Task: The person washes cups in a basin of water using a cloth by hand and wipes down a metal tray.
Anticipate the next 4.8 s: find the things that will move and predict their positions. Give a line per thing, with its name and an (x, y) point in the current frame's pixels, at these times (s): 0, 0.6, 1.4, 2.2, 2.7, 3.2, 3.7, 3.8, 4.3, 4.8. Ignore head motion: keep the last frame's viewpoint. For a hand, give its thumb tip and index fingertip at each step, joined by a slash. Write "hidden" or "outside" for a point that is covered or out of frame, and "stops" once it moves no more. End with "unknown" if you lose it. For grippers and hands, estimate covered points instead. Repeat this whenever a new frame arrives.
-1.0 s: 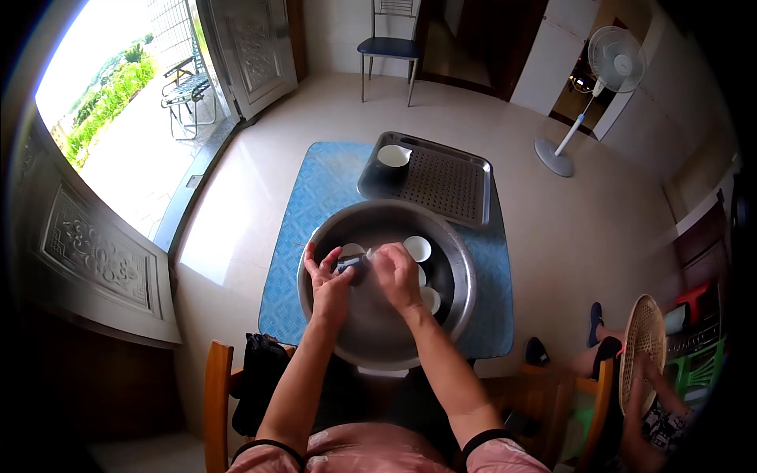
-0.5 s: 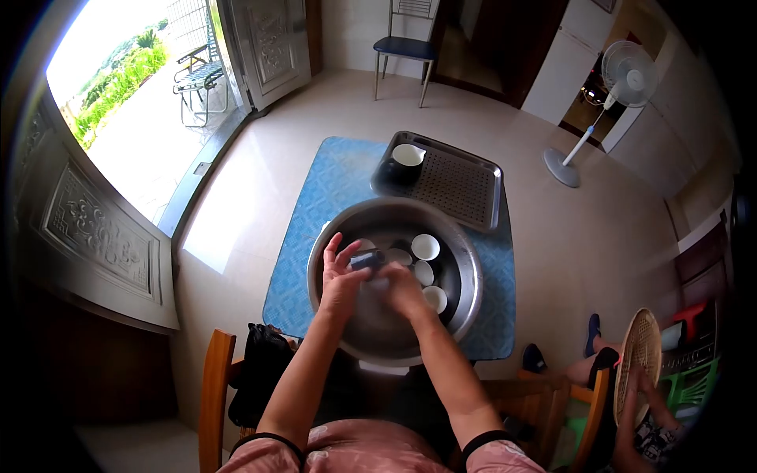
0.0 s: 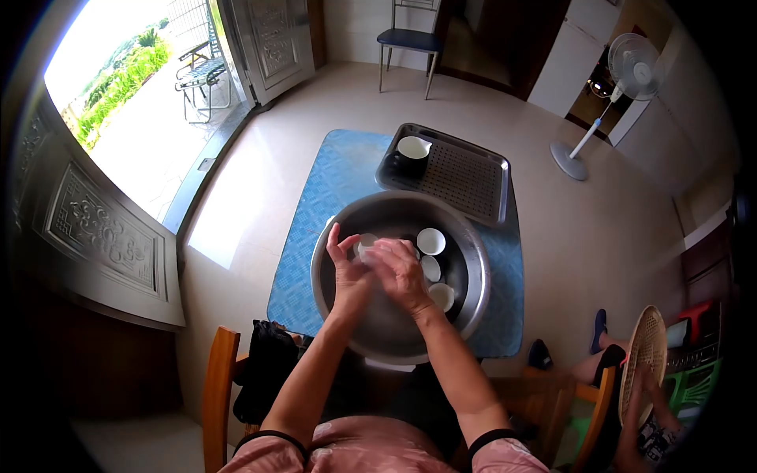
small black teacup: (378, 258) (387, 261) (385, 261) (378, 273) (375, 289) (377, 303) hidden hidden hidden hidden
small white cleaning cloth: hidden (402, 254) (403, 247) hidden hidden (380, 282) (399, 294) stops
left hand: (376, 270)/(336, 226) (387, 276)/(340, 225) (400, 270)/(389, 245) (394, 274)/(375, 270) (393, 295)/(375, 282) (386, 306)/(366, 295) (381, 320)/(382, 300) (378, 320)/(383, 300) (393, 323)/(387, 305) (391, 330)/(387, 312)
right hand: (373, 261)/(372, 250) (398, 241)/(387, 249) (400, 242)/(391, 237) (406, 247)/(406, 245) (406, 257)/(405, 257) (392, 272)/(391, 270) (432, 256)/(420, 237) (465, 255)/(433, 235) (463, 251)/(444, 238) (415, 268)/(408, 258)

